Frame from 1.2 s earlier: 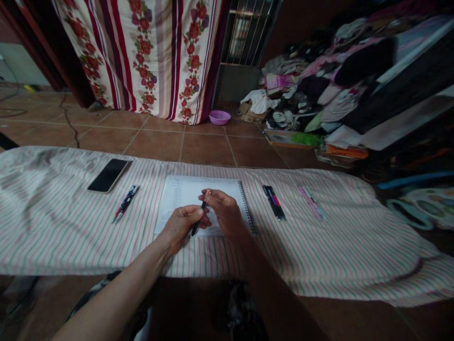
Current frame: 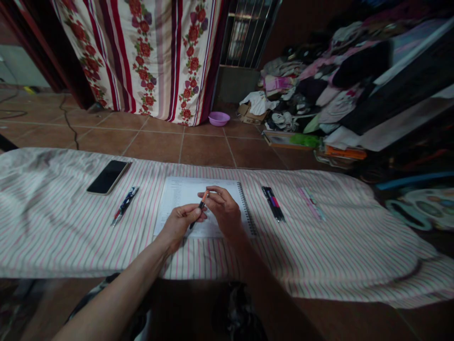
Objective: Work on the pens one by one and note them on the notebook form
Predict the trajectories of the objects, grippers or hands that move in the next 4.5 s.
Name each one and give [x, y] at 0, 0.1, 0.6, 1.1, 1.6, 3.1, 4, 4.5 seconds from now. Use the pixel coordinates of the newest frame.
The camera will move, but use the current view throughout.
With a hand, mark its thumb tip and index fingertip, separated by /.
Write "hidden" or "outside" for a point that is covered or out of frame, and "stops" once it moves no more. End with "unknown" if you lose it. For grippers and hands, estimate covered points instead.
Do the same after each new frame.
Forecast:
black pen: [198, 213] [198, 213] [194, 211] [187, 205] [184, 203] [196, 209] [190, 206] [192, 205]
small pink pen cap: [206, 197] [206, 197] [194, 189] [183, 184] [182, 185] [207, 199] [204, 201] [203, 202]
left hand: [205, 208]/[208, 210] [206, 209]/[208, 212] [197, 204]/[202, 206] [185, 199]/[192, 198] [183, 198]/[189, 193] [200, 211]/[203, 209] [193, 209]/[200, 203] [195, 210]/[199, 205]
right hand: [206, 198]/[206, 190] [207, 199]/[207, 191] [205, 199]/[207, 185] [205, 200]/[203, 198] [204, 201]/[201, 200] [208, 196]/[205, 195] [200, 214]/[192, 203] [206, 206]/[205, 203]

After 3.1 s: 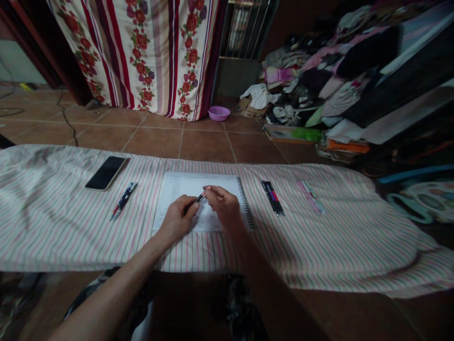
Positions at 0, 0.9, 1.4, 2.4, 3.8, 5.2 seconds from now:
right hand: [206, 191]/[203, 189] [197, 208]/[189, 197] [204, 200]/[202, 197] [206, 193]/[201, 191] [205, 193]/[206, 199] [206, 195]/[204, 196]

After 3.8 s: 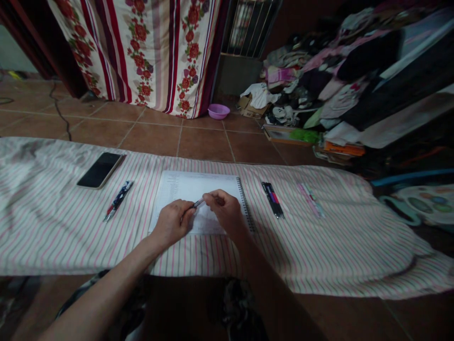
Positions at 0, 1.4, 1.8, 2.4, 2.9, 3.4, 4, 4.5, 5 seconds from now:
small pink pen cap: [204, 200] [204, 201] [204, 201] [205, 202] [204, 200] [204, 201] [206, 200] [210, 196] [213, 201]
right hand: [205, 195]/[206, 201] [207, 196]/[204, 197] [204, 195]/[206, 201] [205, 195]/[206, 199] [208, 198]/[202, 194] [207, 199]/[202, 198] [211, 198]/[211, 196] [214, 195]/[213, 191] [212, 192]/[212, 199]

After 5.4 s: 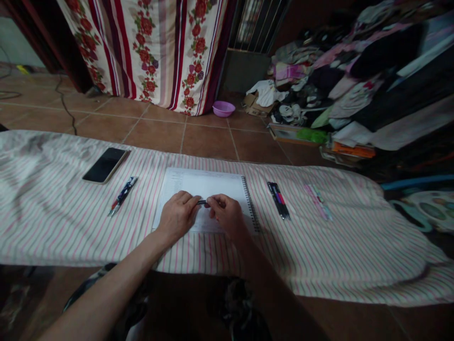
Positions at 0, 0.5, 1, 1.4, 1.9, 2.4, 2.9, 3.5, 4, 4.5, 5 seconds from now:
black pen: [197, 203] [206, 191] [200, 195] [198, 194] [198, 194] [196, 193] [195, 195] stops
small pink pen cap: [223, 206] [229, 214] [224, 214] [223, 213] [223, 213] [221, 214] [222, 216] hidden hidden hidden hidden
left hand: [200, 206]/[202, 199] [204, 202]/[205, 201] [198, 191]/[199, 191] [195, 190]/[197, 190] [196, 190]/[198, 190] [195, 188]/[195, 191] [194, 189]/[195, 192] [194, 190]/[194, 195] [195, 189]/[194, 194] stops
right hand: [208, 198]/[207, 204] [221, 190]/[218, 198] [215, 193]/[214, 203] [213, 196]/[213, 199] [213, 196]/[214, 199] [212, 196]/[210, 200] [212, 200]/[211, 200] [209, 203]/[208, 204] [209, 201]/[206, 196] [206, 199]/[203, 196] [206, 201]/[203, 196]

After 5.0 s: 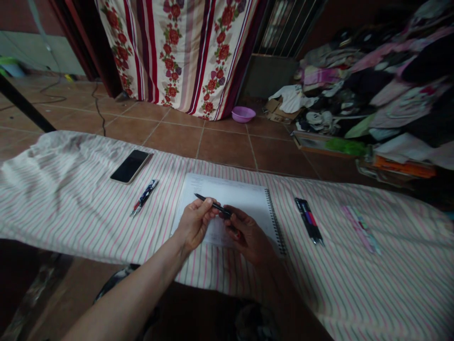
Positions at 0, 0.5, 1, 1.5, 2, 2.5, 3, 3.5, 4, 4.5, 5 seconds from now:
black pen: [214, 206] [212, 205] [212, 204] [212, 204] [212, 204] [218, 206] [216, 219] [216, 221] [216, 218] stops
left hand: [214, 198]/[213, 203] [213, 199]/[213, 204] [213, 198]/[213, 201] [212, 199]/[212, 202] [210, 199]/[211, 201] [219, 212]/[222, 207] [220, 223]/[229, 212] [220, 224]/[231, 218] [222, 221]/[231, 214] [222, 220]/[231, 213] [221, 217]/[230, 211]
right hand: [229, 215]/[225, 208] [227, 216]/[222, 209] [228, 213]/[223, 208] [227, 215]/[222, 207] [227, 211]/[223, 206] [233, 210]/[229, 207] [226, 217]/[223, 217] [228, 219]/[227, 220] [228, 216]/[226, 219] [228, 213]/[226, 219] [234, 209]/[229, 216]

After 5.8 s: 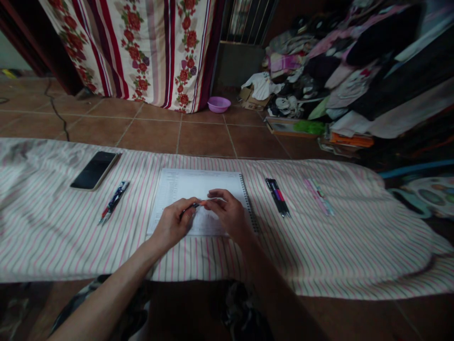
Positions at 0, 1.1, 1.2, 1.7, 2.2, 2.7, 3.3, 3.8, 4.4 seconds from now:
left hand: [193, 209]/[201, 202] [197, 209]/[200, 204] [198, 209]/[201, 204] [199, 208]/[201, 204] [197, 207]/[200, 202] [197, 206]/[199, 201] [196, 205]/[199, 202] [196, 207]/[198, 202] [196, 212]/[194, 196]

